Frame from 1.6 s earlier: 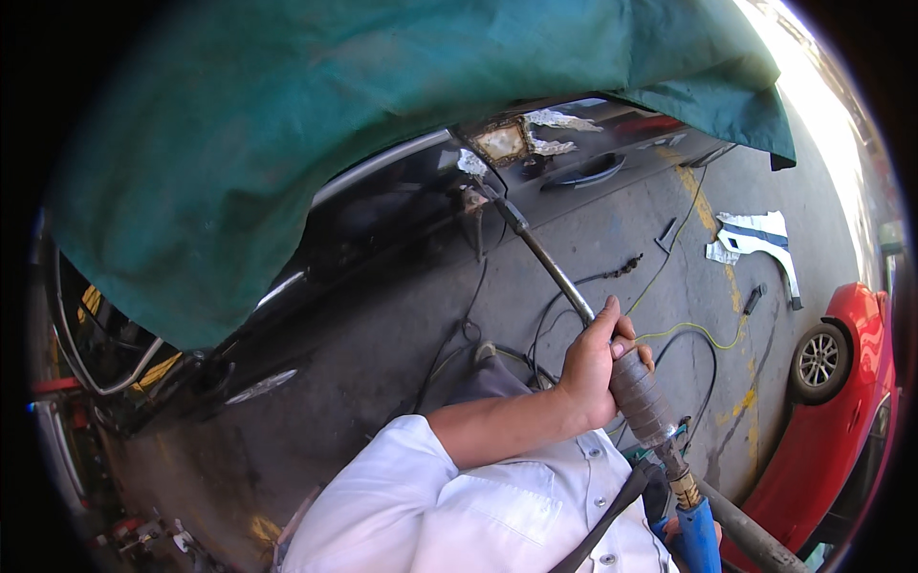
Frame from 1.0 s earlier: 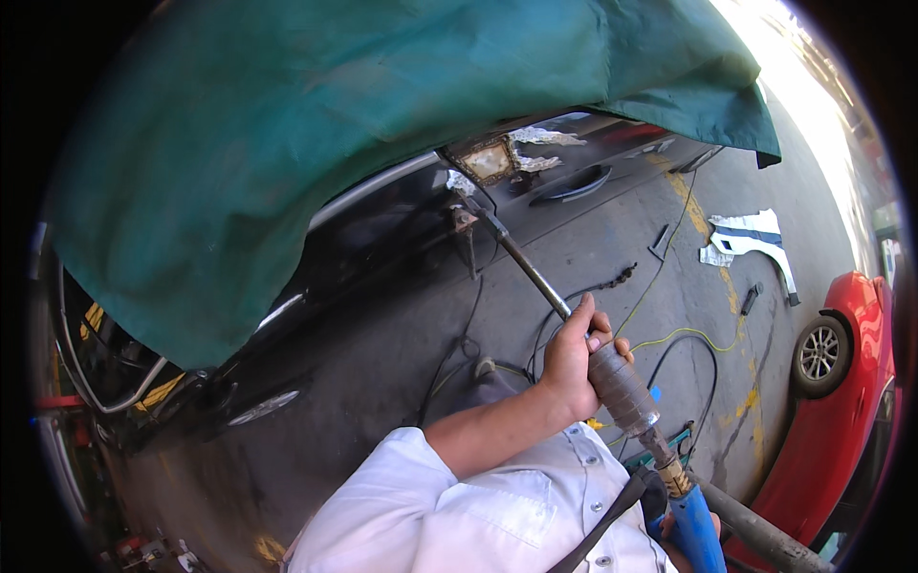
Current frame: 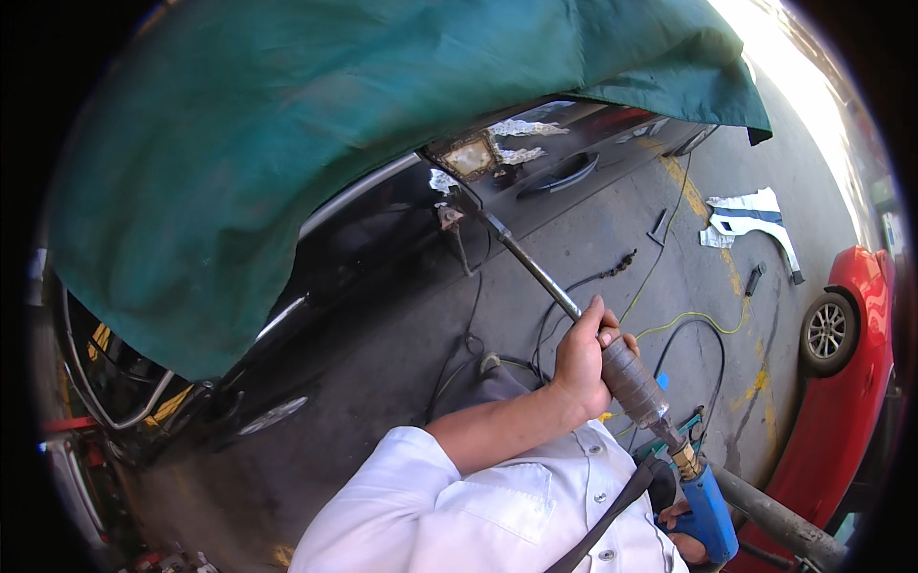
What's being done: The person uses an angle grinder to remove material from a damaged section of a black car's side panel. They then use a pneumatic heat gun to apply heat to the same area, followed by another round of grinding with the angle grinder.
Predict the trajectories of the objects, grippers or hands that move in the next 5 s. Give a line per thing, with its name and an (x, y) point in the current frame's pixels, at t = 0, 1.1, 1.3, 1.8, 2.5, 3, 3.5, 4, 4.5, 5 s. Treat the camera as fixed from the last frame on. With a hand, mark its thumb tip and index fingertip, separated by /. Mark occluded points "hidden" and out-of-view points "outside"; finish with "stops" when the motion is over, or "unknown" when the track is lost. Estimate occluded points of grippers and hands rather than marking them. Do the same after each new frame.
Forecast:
slide-hammer dent puller with blue grip: (631, 382) (620, 365) (615, 367) (642, 367) (631, 369) (626, 370) (623, 373) (616, 374) (624, 380) (617, 376)
left hand: (594, 295)/(605, 321) (575, 268)/(585, 294) (566, 244)/(580, 269) (604, 280)/(617, 308) (591, 282)/(599, 308) (584, 281)/(592, 310) (580, 285)/(590, 314) (578, 262)/(592, 294) (586, 292)/(600, 319) (587, 292)/(593, 317)

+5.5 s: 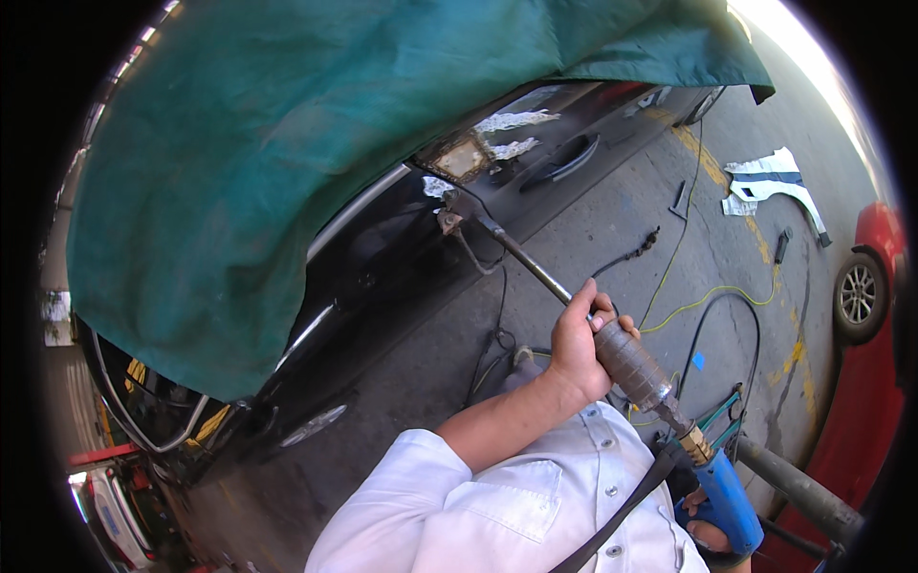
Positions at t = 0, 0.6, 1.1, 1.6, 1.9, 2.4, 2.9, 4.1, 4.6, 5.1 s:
slide-hammer dent puller with blue grip: (631, 365) (624, 375) (648, 357) (641, 355) (638, 355) (630, 355) (609, 386) (641, 351) (629, 355) (656, 366)
left hand: (589, 278)/(598, 303) (568, 271)/(583, 306) (594, 269)/(612, 297) (587, 267)/(601, 297) (586, 267)/(597, 299) (574, 264)/(591, 289) (541, 283)/(559, 325) (583, 261)/(597, 291) (545, 238)/(567, 266) (597, 278)/(614, 307)
right hand: (688, 532)/(705, 485) (695, 519)/(702, 492) (698, 522)/(708, 485) (694, 521)/(711, 479) (692, 524)/(709, 481) (697, 523)/(713, 479) (700, 519)/(702, 507) (697, 524)/(710, 484) (694, 526)/(714, 485) (702, 526)/(712, 492)

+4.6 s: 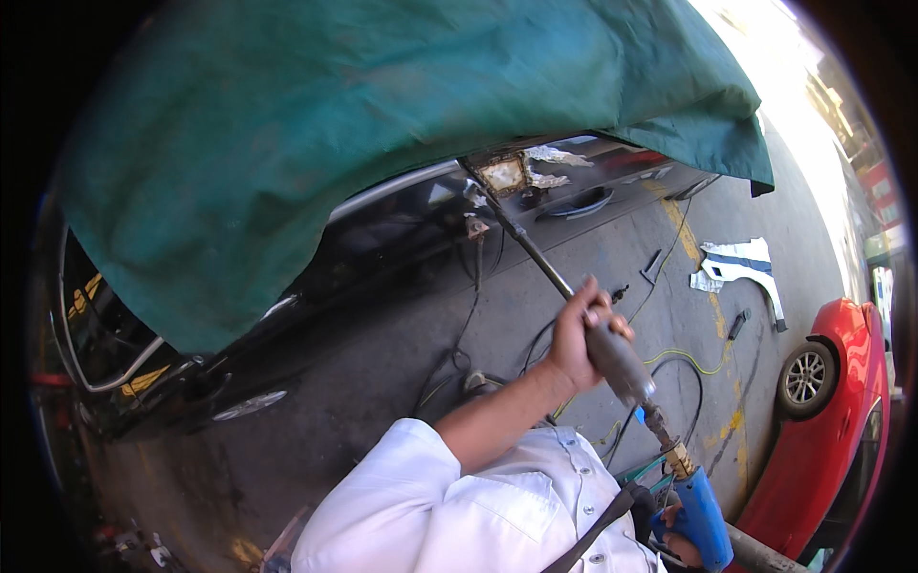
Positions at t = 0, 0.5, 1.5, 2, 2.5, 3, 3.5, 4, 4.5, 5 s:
slide-hammer dent puller with blue grip: (627, 377) (641, 392) (680, 452) (707, 477) (680, 470) (676, 443) (667, 430) (673, 430) (667, 415) (660, 424)
metal ground clamp with black cable: (475, 226) (475, 226) (475, 226) (475, 226) (475, 226) (481, 224) (502, 233) (583, 243) (533, 214) (602, 271)
left hand: (578, 262)/(592, 290) (609, 307)/(618, 335) (712, 418)/(705, 432) (477, 254)/(452, 255) (471, 252)/(454, 249) (492, 221)/(510, 226) (496, 240)/(508, 252) (536, 246)/(532, 223) (487, 221)/(491, 195) (603, 309)/(603, 316)
right hand: (661, 539)/(681, 502) (664, 543)/(674, 513) (650, 511)/(658, 504) (642, 521)/(648, 522) (615, 522)/(622, 522) (629, 511)/(635, 511) (629, 501)/(636, 500) (639, 500)/(644, 499) (623, 488)/(629, 485) (639, 509)/(644, 501)

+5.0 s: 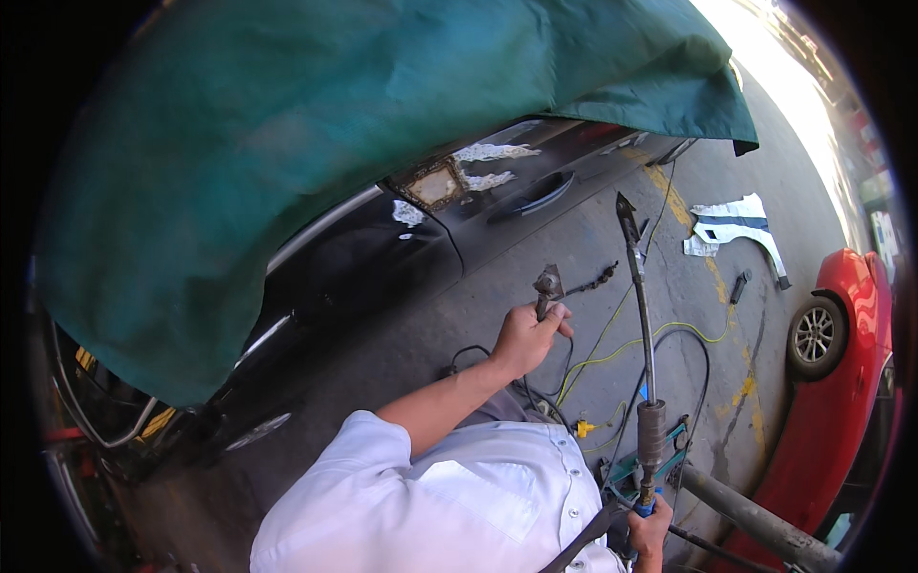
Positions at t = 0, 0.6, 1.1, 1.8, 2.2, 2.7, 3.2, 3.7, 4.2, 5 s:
slide-hammer dent puller with blue grip: (651, 421) (607, 387) (580, 398) (625, 403) (618, 401) (617, 398) (614, 394) (613, 392) (616, 389) (623, 382)
metal ground clamp with black cable: (548, 284) (579, 389) (547, 403) (609, 400) (606, 393) (605, 388) (600, 382) (599, 378) (601, 377) (582, 368)
left hand: (566, 315)/(569, 321) (615, 396)/(620, 384) (569, 378)/(590, 388) (635, 396)/(638, 400) (630, 402)/(631, 400) (630, 394)/(628, 402) (627, 393)/(629, 394) (623, 388)/(630, 387) (624, 391)/(628, 389) (580, 374)/(595, 371)
right hand: (632, 511)/(638, 503) (638, 510)/(647, 488) (633, 518)/(641, 497) (656, 532)/(659, 513) (645, 533)/(651, 515) (644, 530)/(651, 515) (648, 527)/(654, 510) (646, 527)/(658, 501) (650, 526)/(657, 509) (665, 525)/(670, 500)

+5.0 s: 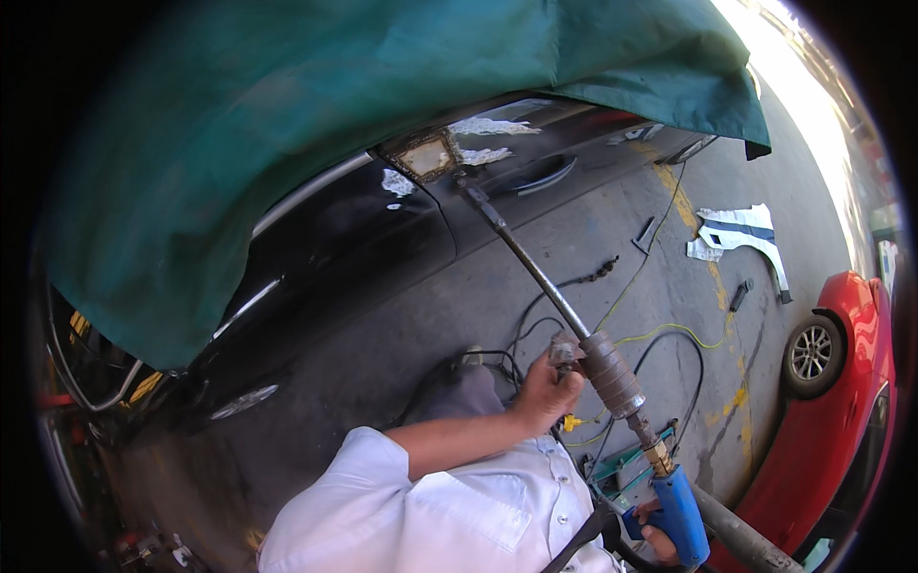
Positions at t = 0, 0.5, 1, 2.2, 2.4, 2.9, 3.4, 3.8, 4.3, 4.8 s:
slide-hammer dent puller with blue grip: (611, 375) (608, 378) (605, 385) (603, 397) (604, 398) (607, 399) (610, 392) (613, 386) (613, 374) (635, 424)
metal ground clamp with black cable: (564, 352) (516, 212) (518, 175) (545, 143) stops
left hand: (564, 361)/(581, 360) (521, 213)/(536, 226) (510, 177)/(533, 183) (546, 144)/(562, 151) (547, 143)/(563, 148) (551, 142)/(563, 148) (550, 141)/(564, 150) (558, 147)/(558, 154) (549, 291)/(596, 310) (621, 349)/(630, 366)
right hand: (643, 531)/(651, 505) (646, 533)/(653, 514) (640, 539)/(645, 519) (632, 545)/(638, 525) (633, 545)/(639, 525) (636, 544)/(644, 529) (643, 540)/(652, 521) (648, 537)/(659, 508) (655, 531)/(666, 494) (661, 556)/(676, 526)

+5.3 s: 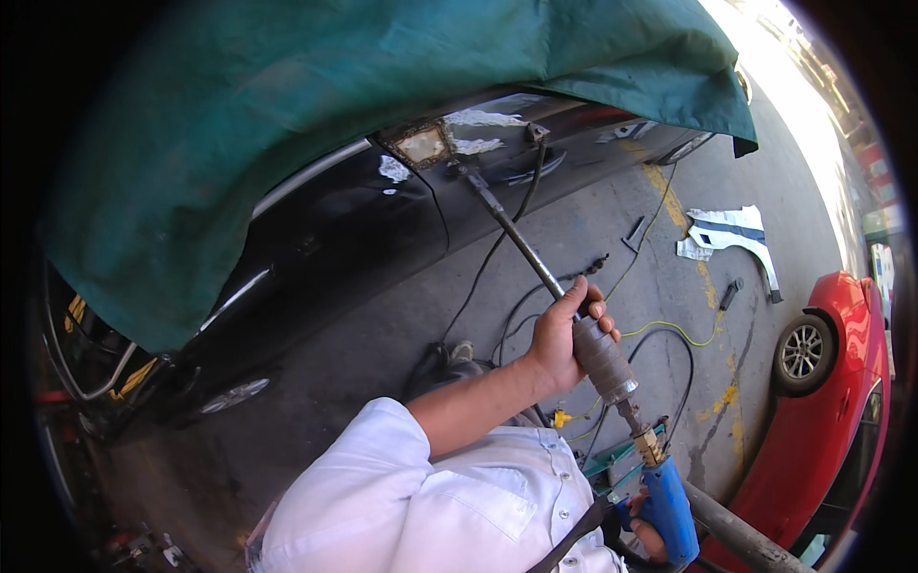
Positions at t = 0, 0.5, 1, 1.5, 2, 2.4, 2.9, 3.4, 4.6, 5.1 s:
slide-hammer dent puller with blue grip: (604, 360) (598, 354) (596, 356) (597, 357) (609, 403) (604, 373) (594, 361) (592, 350) (568, 439) (554, 424)
left hand: (578, 275)/(592, 296) (572, 269)/(585, 292) (572, 273)/(583, 295) (565, 270)/(582, 289) (589, 320)/(601, 336) (586, 283)/(598, 303) unknown
right hand: (632, 525)/(645, 492) (631, 523)/(643, 487) (632, 525)/(642, 488) (632, 526)/(648, 485) (640, 555)/(650, 528) (631, 534)/(638, 508) (634, 524)/(641, 490) (632, 523)/(644, 490) (581, 520)/(585, 509) (550, 495)/(550, 484)

